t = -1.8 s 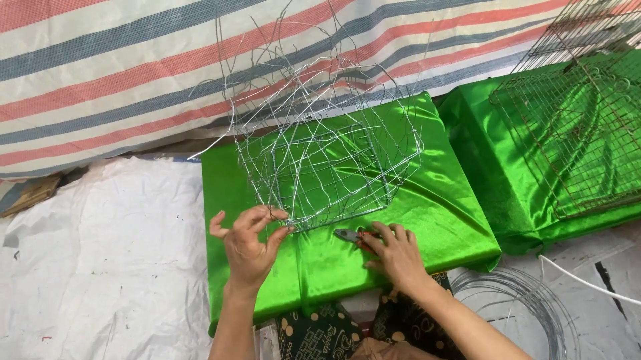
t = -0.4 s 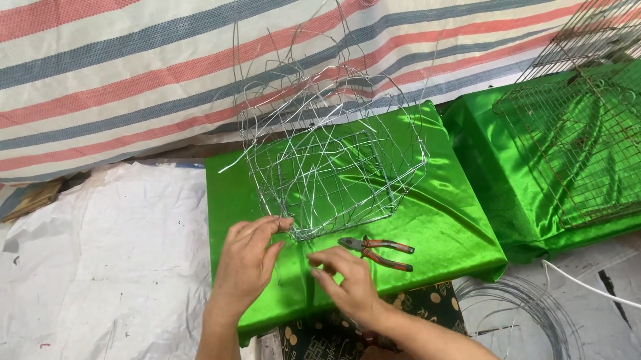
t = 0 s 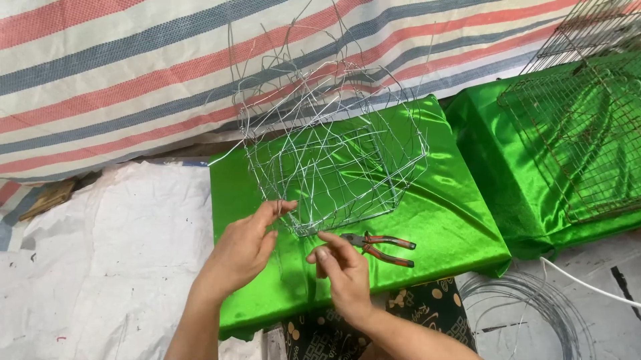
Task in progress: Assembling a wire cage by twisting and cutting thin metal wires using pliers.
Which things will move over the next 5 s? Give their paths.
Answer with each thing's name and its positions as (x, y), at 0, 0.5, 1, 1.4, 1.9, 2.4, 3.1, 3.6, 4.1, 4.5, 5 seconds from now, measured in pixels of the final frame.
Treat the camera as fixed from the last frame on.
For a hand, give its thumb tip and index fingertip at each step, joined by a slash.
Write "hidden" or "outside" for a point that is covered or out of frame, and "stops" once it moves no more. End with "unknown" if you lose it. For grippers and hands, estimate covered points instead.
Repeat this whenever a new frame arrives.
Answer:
left hand: (276, 233)/(290, 209) (281, 234)/(293, 190) (294, 221)/(300, 191) (295, 223)/(300, 185) (288, 220)/(293, 190) (288, 218)/(291, 185) (299, 219)/(297, 191) (305, 215)/(303, 221) (304, 215)/(297, 183) (298, 214)/(303, 198) (300, 259)/(315, 245)
right hand: (321, 253)/(319, 234) (290, 260)/(290, 238) (308, 260)/(308, 243) (295, 253)/(300, 246) (284, 249)/(300, 227) (285, 245)/(296, 230) (289, 228)/(301, 235) (307, 240)/(299, 240) (295, 234)/(291, 241) (301, 228)/(295, 239) (321, 239)/(323, 224)

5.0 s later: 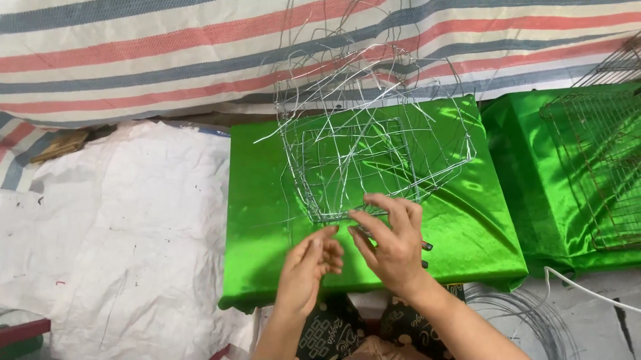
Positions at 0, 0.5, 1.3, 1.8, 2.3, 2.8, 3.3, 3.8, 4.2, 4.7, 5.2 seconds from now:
unfinished silver wire cage: (366, 138) (365, 132) (359, 130) (365, 129) (361, 129) (352, 129) (363, 132) (362, 129) (363, 138) (359, 134) (359, 134)
red and black pliers: (426, 248) (426, 248) (426, 248) (426, 248) (426, 248) (426, 248) (426, 248) (426, 248) (426, 248) (426, 248) (423, 224)
left hand: (321, 241)/(337, 230) (312, 220)/(307, 201) (313, 205)/(309, 204) (317, 210)/(316, 208) (315, 213)/(312, 210) (320, 214)/(311, 208) (324, 214)/(313, 207) (331, 207)/(322, 206) (335, 214)/(324, 210) (324, 262)/(302, 248) (341, 253)/(326, 250)
right hand: (348, 224)/(354, 209) (333, 201)/(332, 199) (335, 197)/(323, 197) (331, 196)/(322, 194) (328, 192)/(323, 193) (330, 201)/(319, 192) (346, 198)/(342, 191) (335, 204)/(345, 204) (337, 212)/(350, 216) (420, 260)/(420, 246) (426, 243)/(418, 228)

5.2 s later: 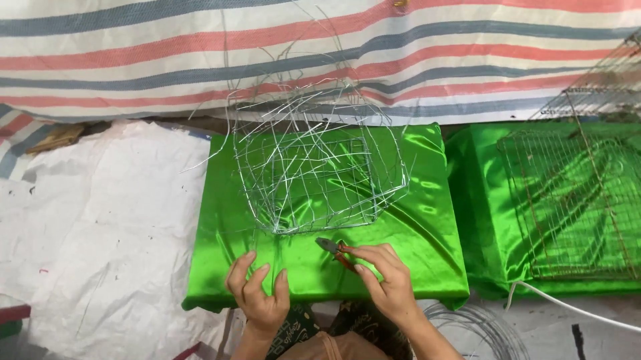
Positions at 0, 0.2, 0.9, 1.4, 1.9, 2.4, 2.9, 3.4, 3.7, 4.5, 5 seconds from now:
unfinished silver wire cage: (312, 160) (312, 160) (317, 157) (316, 159) (313, 159) (313, 159) (313, 159) (314, 146) (315, 138) (320, 135) (321, 146)
left hand: (282, 270)/(265, 267) (272, 288)/(264, 290) (298, 239)/(279, 234) (298, 228)/(291, 222) (290, 230)/(284, 222) (292, 230)/(285, 222) (287, 229)/(283, 220) (280, 199)/(278, 195) (249, 211)/(234, 203) (304, 217)/(316, 205) (308, 222)/(318, 221)
right hand: (358, 267)/(353, 252) (371, 273)/(367, 262) (327, 240)/(329, 217) (310, 234)/(311, 208) (356, 223)/(358, 205) (346, 228)/(347, 210) (360, 232)/(360, 220) (339, 231)/(340, 222) (342, 222)/(341, 223) (330, 220)/(329, 222) (333, 229)/(332, 228)

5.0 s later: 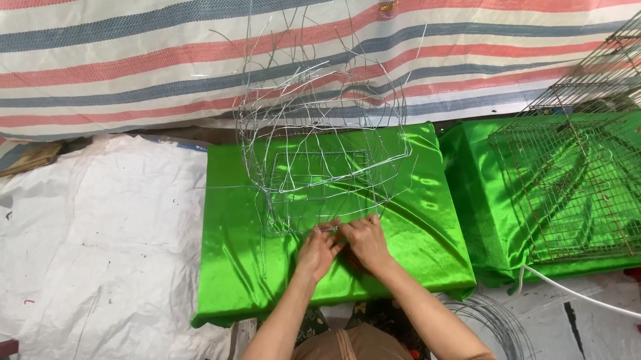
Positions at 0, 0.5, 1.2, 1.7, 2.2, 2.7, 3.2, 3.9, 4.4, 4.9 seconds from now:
unfinished silver wire cage: (322, 150) (322, 151) (322, 148) (323, 140) (322, 157) (329, 164) (324, 163) stops
left hand: (317, 227)/(327, 224) (320, 226)/(322, 227) (319, 226)/(327, 212) (318, 223)/(325, 209) (325, 256)/(324, 246) (339, 248)/(328, 226) (340, 230)/(337, 238) (263, 254)/(251, 244) (248, 242)/(249, 240) (260, 262)/(258, 252)
right hand: (343, 231)/(340, 231) (341, 232)/(345, 236) (341, 230)/(344, 231) (341, 228)/(348, 232) (344, 231)/(348, 233) (364, 234)/(367, 220) (351, 230)/(345, 226) (368, 261)/(371, 244) (366, 291)/(370, 295) (348, 298)/(361, 309)

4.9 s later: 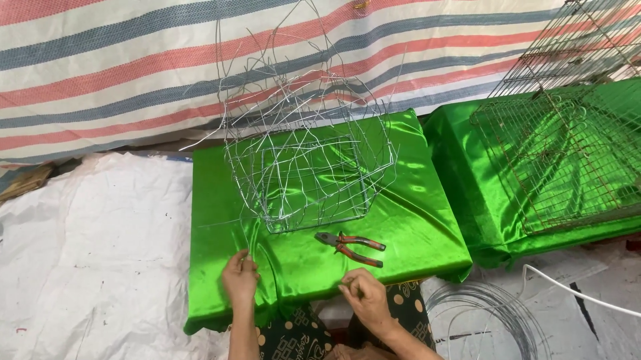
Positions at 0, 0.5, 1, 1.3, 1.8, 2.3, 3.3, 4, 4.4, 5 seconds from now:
left hand: (249, 259)/(248, 250) (265, 262)/(249, 247) (265, 270)/(257, 258) (348, 319)/(345, 306) (289, 275)/(271, 252) (261, 217)/(235, 198) (268, 236)/(262, 231) (265, 255)/(265, 254) (270, 269)/(264, 263) (264, 273)/(263, 268)
right hand: (340, 285)/(354, 295) (342, 290)/(359, 301) (338, 297)/(349, 307) (329, 306)/(334, 277) (376, 241)/(386, 218) (366, 224)/(367, 208) (416, 290)/(415, 285) (388, 284)/(384, 279) (385, 270)/(382, 265) (409, 264)/(406, 258)

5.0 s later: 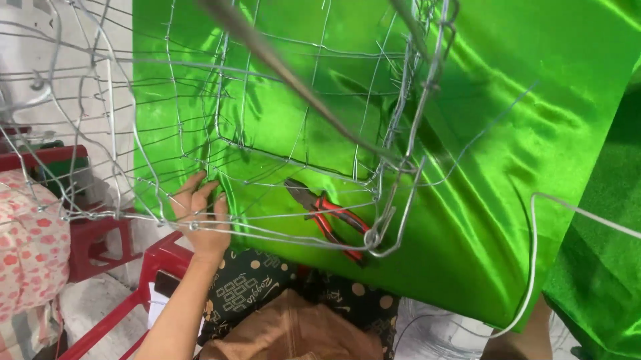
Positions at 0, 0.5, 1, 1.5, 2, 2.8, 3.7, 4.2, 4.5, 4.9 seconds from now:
red and black pliers: (327, 213) (327, 213) (327, 213) (327, 213) (327, 213) (327, 213) (327, 213) (327, 213) (333, 211) (341, 217)
long thin wire strand: hidden hidden (409, 353) (258, 338) (217, 320) (182, 243) (214, 233) (246, 218) (243, 203) (231, 215)
left hand: (220, 188)/(217, 183) (220, 186)/(217, 181) (200, 240)/(196, 239) (229, 327)/(246, 322) (148, 308)/(166, 292) (35, 224)/(53, 197) (199, 239)/(206, 225) (241, 223)/(242, 211) (236, 206)/(235, 200) (219, 217)/(222, 211)
right hand: (447, 213)/(448, 203) (488, 259)/(493, 250) outside outside outside (303, 332)/(297, 314) (288, 306)/(285, 289) (323, 264)/(327, 248) (355, 229)/(364, 214) (356, 228)/(365, 220)

